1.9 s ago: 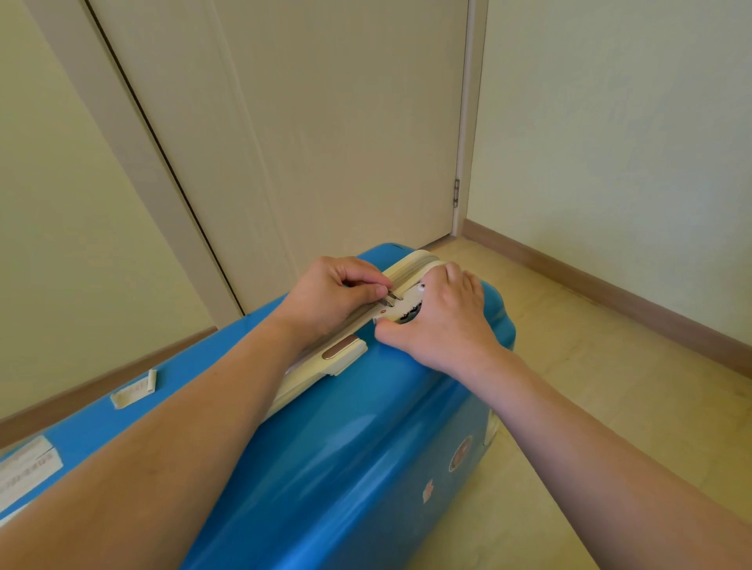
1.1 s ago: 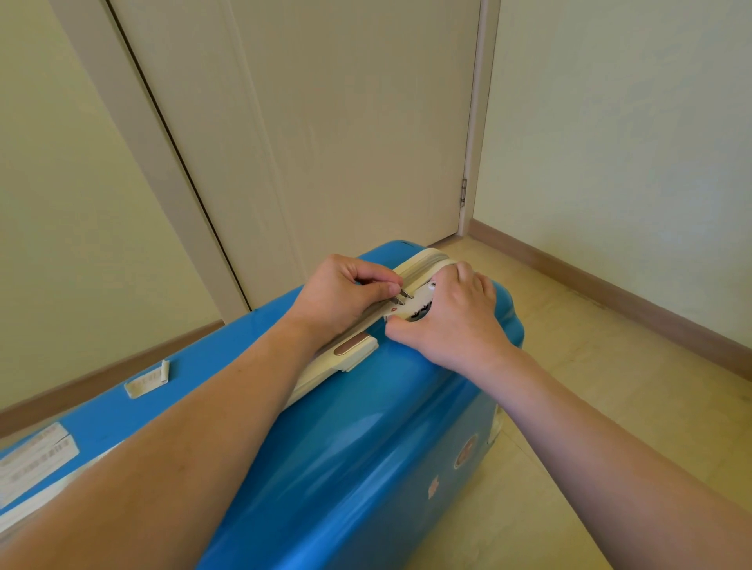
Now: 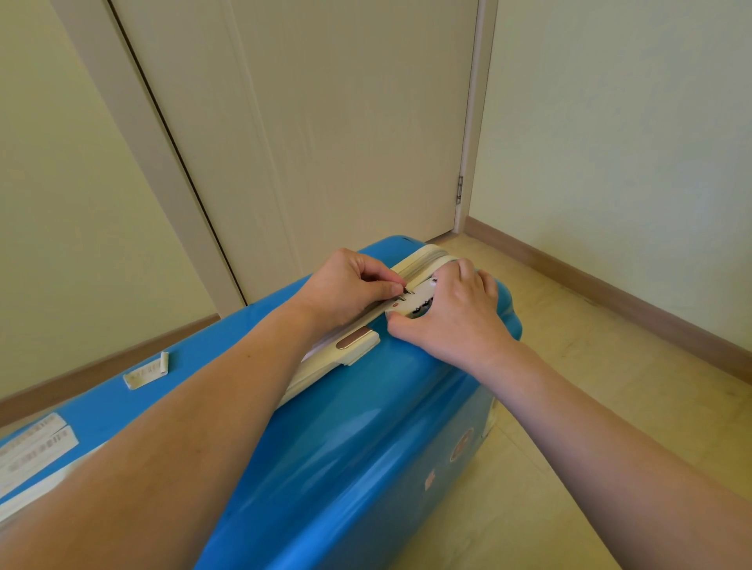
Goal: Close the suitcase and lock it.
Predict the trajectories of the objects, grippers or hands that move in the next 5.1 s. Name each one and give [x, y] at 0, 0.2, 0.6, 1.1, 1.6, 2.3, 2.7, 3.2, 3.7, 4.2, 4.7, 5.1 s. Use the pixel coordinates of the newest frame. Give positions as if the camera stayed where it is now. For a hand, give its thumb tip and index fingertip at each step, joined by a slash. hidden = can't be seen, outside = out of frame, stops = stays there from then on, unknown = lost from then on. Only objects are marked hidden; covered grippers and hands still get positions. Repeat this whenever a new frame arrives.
blue hard-shell suitcase: [320, 423] [321, 423] [323, 426] [325, 429] [297, 463] [297, 465] [306, 462] [350, 444] [547, 350] [595, 296] [483, 314] [455, 334]
left hand: [400, 286]/[405, 285] [399, 286]/[406, 286] [401, 285]/[407, 285] [397, 271]/[399, 263] [374, 319]/[334, 319] [379, 326]/[332, 357] [378, 325]/[326, 357] [398, 297]/[343, 332] [518, 180]/[461, 240] [474, 167]/[428, 221] [286, 274]/[306, 325] [252, 357]/[279, 393]
right hand: [386, 314]/[432, 281] [384, 313]/[431, 281] [434, 291]/[434, 280] [433, 291]/[437, 281] [463, 280]/[482, 270] [502, 267]/[484, 305] [501, 270]/[488, 305] [548, 238]/[538, 271] outside/[747, 92] outside outside [219, 157]/[266, 157]

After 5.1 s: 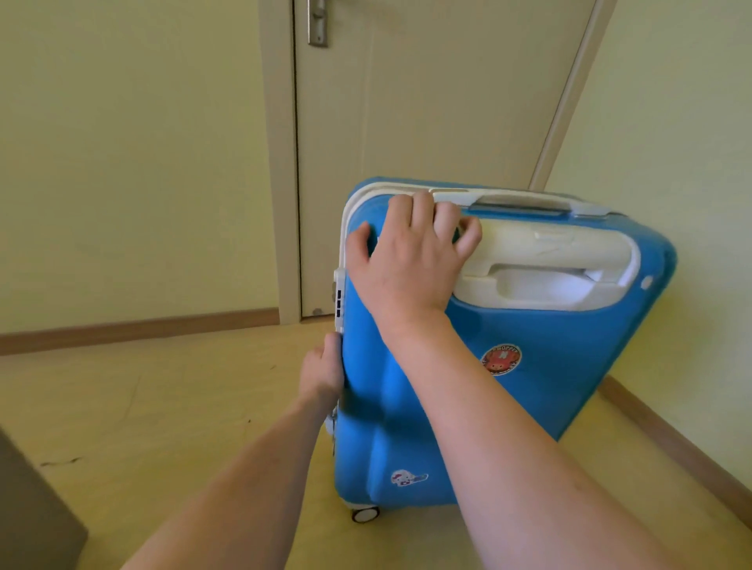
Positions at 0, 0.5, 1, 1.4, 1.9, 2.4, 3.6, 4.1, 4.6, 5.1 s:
blue hard-shell suitcase: [464, 347] [475, 341] [483, 352] [488, 318] [514, 300] [624, 345] outside outside outside outside
left hand: [335, 332]/[344, 360] [309, 272]/[302, 271] [453, 192]/[427, 194] [484, 190]/[443, 183] [508, 192]/[486, 181] [625, 220]/[600, 200] outside outside outside outside
right hand: [381, 228]/[399, 232] [422, 214]/[421, 218] [542, 201]/[524, 184] [522, 194]/[530, 194] [552, 194]/[571, 205] [690, 230]/[717, 241] outside outside outside outside

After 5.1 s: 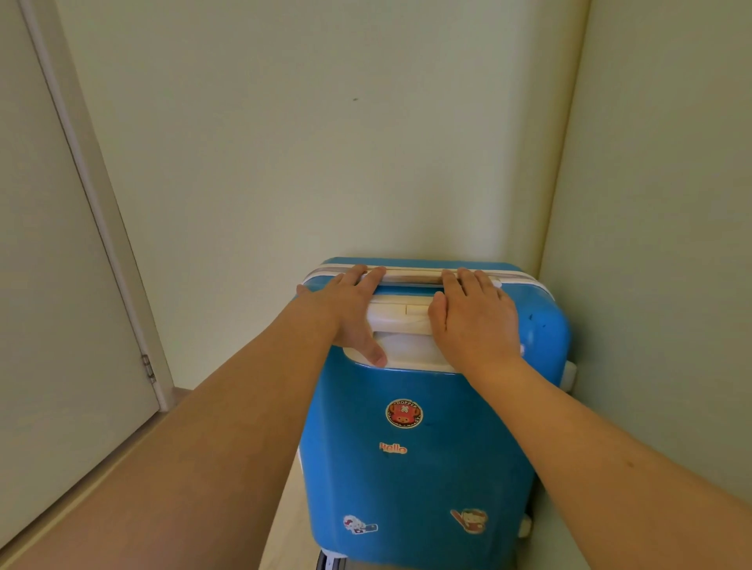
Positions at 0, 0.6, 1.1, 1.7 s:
blue hard-shell suitcase: [421, 405] [422, 386] [426, 377] [428, 375]
left hand: [384, 363]/[382, 265] [388, 346]/[387, 257] [391, 336]/[391, 252] [391, 331]/[392, 251]
right hand: [441, 292]/[451, 275] [442, 280]/[451, 268] [444, 272]/[451, 267] [443, 270]/[452, 262]

